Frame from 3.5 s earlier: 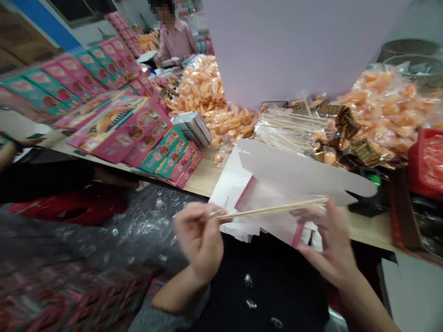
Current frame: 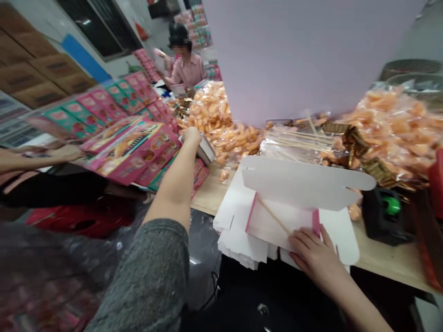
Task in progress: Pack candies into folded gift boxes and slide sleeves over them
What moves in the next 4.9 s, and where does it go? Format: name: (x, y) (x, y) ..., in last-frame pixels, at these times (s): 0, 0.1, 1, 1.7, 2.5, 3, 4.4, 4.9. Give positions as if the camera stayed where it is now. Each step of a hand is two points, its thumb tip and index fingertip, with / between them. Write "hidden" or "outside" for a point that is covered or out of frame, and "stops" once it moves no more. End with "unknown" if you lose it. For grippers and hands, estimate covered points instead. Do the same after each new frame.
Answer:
small foil tray: hidden hidden hidden hidden (195, 126) (275, 208) hidden hidden
small foil tray: hidden hidden hidden hidden hidden (212, 124) (203, 134) (208, 128)
right hand: (294, 249)/(289, 239) (294, 249)/(290, 240) (294, 248)/(290, 239) (294, 248)/(290, 239) (293, 247)/(289, 239) (302, 234)/(299, 215) unknown

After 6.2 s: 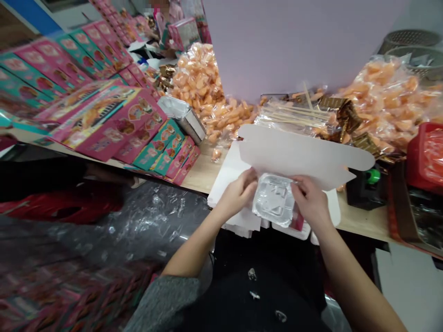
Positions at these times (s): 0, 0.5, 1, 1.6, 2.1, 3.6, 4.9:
pink and white folding gift box: (284, 184) (279, 183) (279, 186) (279, 190) (275, 179) (282, 179) (275, 176)
small foil tray: (275, 199) (262, 192) (261, 183) stops
wrapped orange drumstick candy: hidden hidden hidden (224, 103) (259, 174) (283, 191) (283, 191)
gold foil packet: hidden hidden hidden hidden hidden (304, 198) (265, 178)
left hand: (251, 179)/(253, 167) (262, 208)/(261, 186) (242, 171)/(244, 164) (233, 105)/(231, 104) (255, 176)/(259, 166) (254, 182)/(254, 166) unknown
right hand: (292, 184)/(290, 180) (276, 187)/(282, 174) (303, 187)/(296, 178) (303, 191)/(296, 182) (302, 185)/(294, 179) (302, 194)/(303, 183) (320, 204)/(313, 194)

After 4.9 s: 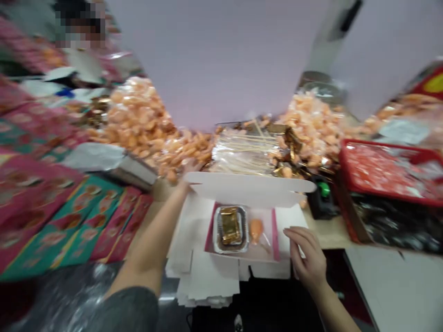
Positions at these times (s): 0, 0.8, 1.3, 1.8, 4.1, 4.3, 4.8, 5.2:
small black wrapped cup: hidden (416, 224) (271, 239) (264, 246) stops
clear sachet with red candy: hidden hidden hidden hidden (294, 238) (269, 224) (262, 223) (267, 222)
right hand: (293, 243)/(284, 234) (396, 218)/(400, 211) (273, 230)/(264, 219) (273, 246)/(266, 234) (288, 238)/(282, 231) (268, 235)/(263, 219) (263, 249)/(259, 231) (269, 247)/(259, 231)

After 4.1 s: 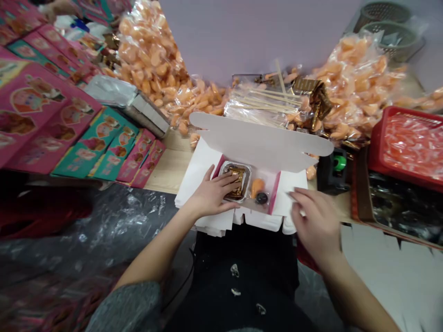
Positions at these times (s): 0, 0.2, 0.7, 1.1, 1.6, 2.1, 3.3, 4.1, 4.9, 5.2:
pink and white folding gift box: (249, 175) (250, 175) (249, 176) (244, 174) (244, 175) (243, 173) (243, 173) (241, 170) (256, 173) (253, 178)
clear sachet with red candy: (291, 196) (269, 182) (262, 181) (266, 181) stops
left hand: (241, 206)/(243, 185) (241, 207)/(244, 186) (239, 205)/(243, 185) (238, 199)/(243, 183) (237, 198)/(243, 183) (236, 197)/(242, 182) (236, 196)/(242, 181) (231, 193)/(241, 179) (242, 206)/(243, 187) (187, 144)/(186, 138)
right hand: (284, 195)/(280, 188) (265, 190)/(264, 176) (258, 202)/(258, 187) (264, 201)/(257, 186) (265, 202)/(259, 189) (265, 201)/(261, 188) (266, 202)/(260, 192) (267, 201)/(261, 193) unknown

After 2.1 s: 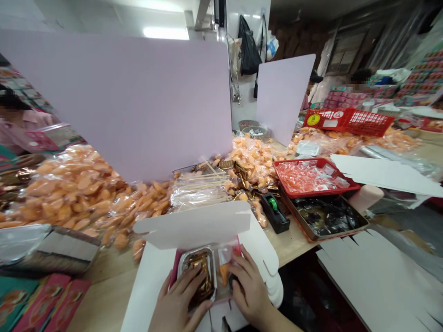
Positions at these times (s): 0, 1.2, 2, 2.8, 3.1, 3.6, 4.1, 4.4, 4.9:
pink and white folding gift box: (206, 260) (206, 260) (204, 258) (217, 254) (218, 260) (213, 256) (207, 258) (210, 260) (211, 256)
wrapped orange oval candy: hidden hidden hidden hidden (117, 267) (93, 271) (232, 306) (202, 284) (204, 271)
left hand: (207, 301)/(208, 273) (206, 300)/(208, 272) (201, 297)/(206, 270) (214, 309)/(209, 280) (130, 263)/(128, 255) (111, 269)/(93, 259) outside/(203, 288) (181, 283)/(185, 259) (204, 301)/(202, 263)

